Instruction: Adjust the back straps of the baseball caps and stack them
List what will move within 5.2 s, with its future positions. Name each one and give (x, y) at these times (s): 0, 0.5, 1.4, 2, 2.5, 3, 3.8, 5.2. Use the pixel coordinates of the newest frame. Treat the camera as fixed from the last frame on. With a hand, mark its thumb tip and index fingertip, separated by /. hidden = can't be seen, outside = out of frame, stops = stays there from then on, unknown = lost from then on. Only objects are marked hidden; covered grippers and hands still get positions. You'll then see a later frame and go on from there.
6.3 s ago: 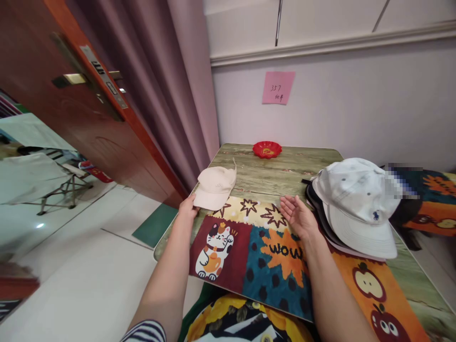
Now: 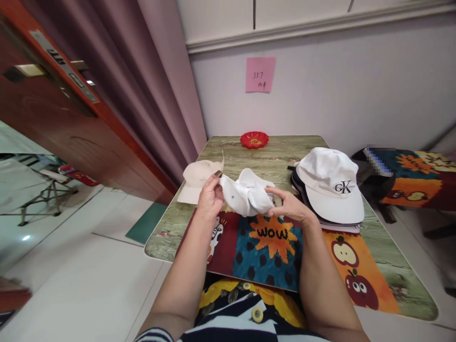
white cap with polo logo: (247, 194) (269, 193) (200, 171) (195, 178) (197, 168) (199, 164) (192, 165) (192, 165)
white cap with CK logo: (331, 183) (331, 183) (331, 183) (331, 183) (331, 183) (323, 181) (268, 166) (255, 179)
left hand: (222, 175)/(219, 176) (219, 181)/(236, 189) (183, 178)/(184, 177) (175, 187)/(166, 188) (208, 183)/(186, 172) (208, 179)/(183, 168) (243, 150)/(245, 148) (256, 154)/(253, 160)
right hand: (266, 213)/(261, 194) (292, 178)/(288, 173) (278, 185)/(273, 186) (275, 188)/(272, 189) (265, 184)/(267, 189) (333, 153)/(339, 156) (291, 151)/(291, 157) (261, 157)/(265, 172)

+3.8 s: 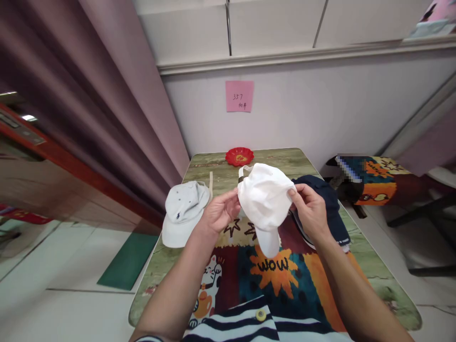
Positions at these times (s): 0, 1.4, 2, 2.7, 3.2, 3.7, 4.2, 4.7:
white cap with CK logo: (266, 202) (257, 226) (248, 224) (252, 226) (182, 201) (181, 214) (185, 210) (182, 214)
navy baseball cap: (328, 209) (328, 209) (328, 209) (328, 209) (328, 209) (328, 209) (308, 206) (300, 195)
left hand: (240, 192)/(241, 189) (257, 205)/(253, 205) (219, 174)/(219, 176) (229, 246)/(234, 240) (169, 221)/(167, 220) (167, 232)/(158, 237) (168, 224)/(158, 218) (246, 224)/(251, 222)
right hand: (289, 191)/(288, 195) (261, 203)/(266, 215) (274, 233)/(259, 214) (275, 200)/(264, 195) (261, 220)/(251, 221) (263, 221)/(259, 221) (315, 194)/(320, 193) (327, 192)/(330, 190)

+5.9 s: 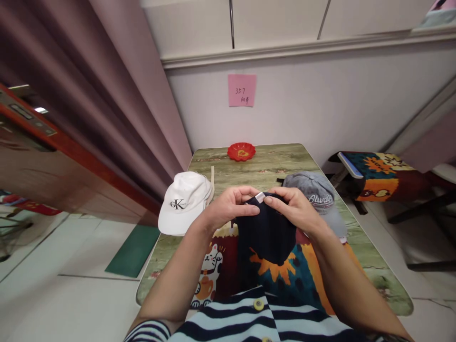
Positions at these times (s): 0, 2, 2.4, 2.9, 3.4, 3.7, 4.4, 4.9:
navy baseball cap: (268, 226) (198, 214) (173, 204) (185, 196) (191, 196) (187, 201) stops
gray cap with Always lettering: (316, 200) (316, 200) (316, 200) (316, 200) (307, 200) (318, 191) (271, 185) (261, 217)
left hand: (263, 210)/(266, 199) (166, 203)/(170, 188) (165, 182)/(159, 177) (196, 197)/(185, 183) (197, 194)/(189, 185) (223, 193)/(219, 183) (265, 184)/(260, 166) (266, 203)/(259, 205)

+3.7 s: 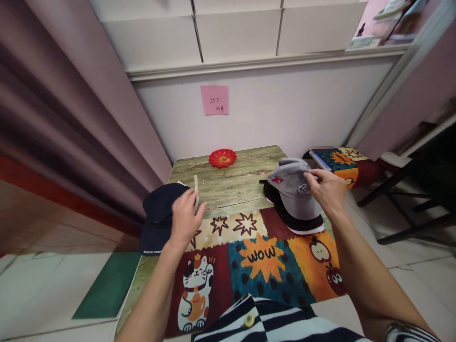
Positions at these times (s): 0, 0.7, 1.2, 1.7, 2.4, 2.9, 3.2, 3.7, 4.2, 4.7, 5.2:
gray cap with Always lettering: (295, 188) (251, 188) (244, 221) (243, 223) (237, 225) (241, 225) (243, 225) (238, 216) (183, 249) (165, 221) (169, 214)
left hand: (207, 203)/(202, 194) (243, 189)/(238, 172) (247, 206)/(242, 210) (239, 213)/(240, 210) (241, 212)/(238, 207) (241, 211)/(240, 206) (244, 212)/(244, 207) (228, 203)/(224, 197) (141, 192)/(129, 184) (151, 193)/(144, 189) (158, 198)/(154, 193)
right hand: (305, 173)/(306, 174) (269, 204)/(268, 199) (248, 207)/(246, 216) (244, 205)/(244, 212) (240, 204)/(242, 210) (239, 203)/(241, 206) (242, 203)/(245, 210) (248, 202)/(248, 212) (228, 198)/(228, 209) (220, 207)/(219, 211) (256, 213)/(256, 218)

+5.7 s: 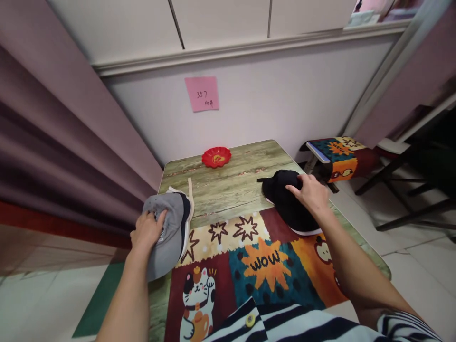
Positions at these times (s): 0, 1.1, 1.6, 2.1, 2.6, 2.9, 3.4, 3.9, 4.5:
gray cap with Always lettering: (166, 231) (149, 245) stops
black baseball cap: (289, 199) (258, 202) (242, 230) (238, 239) (240, 242) (245, 236) (243, 234) (238, 238) (204, 265)
left hand: (165, 210)/(158, 213) (228, 182)/(231, 178) (253, 224)/(242, 219) (237, 232)/(240, 222) (248, 230)/(241, 229) (247, 226)/(244, 218) (246, 225)/(243, 217) (241, 229)/(234, 217) (169, 204)/(170, 205)
right hand: (290, 184)/(299, 178) (289, 203)/(289, 197) (264, 216)/(257, 202) (244, 225)/(238, 213) (244, 223)/(247, 225) (247, 217)/(249, 224) (243, 219)/(246, 213) (247, 215)/(243, 219) (238, 254)/(221, 236)

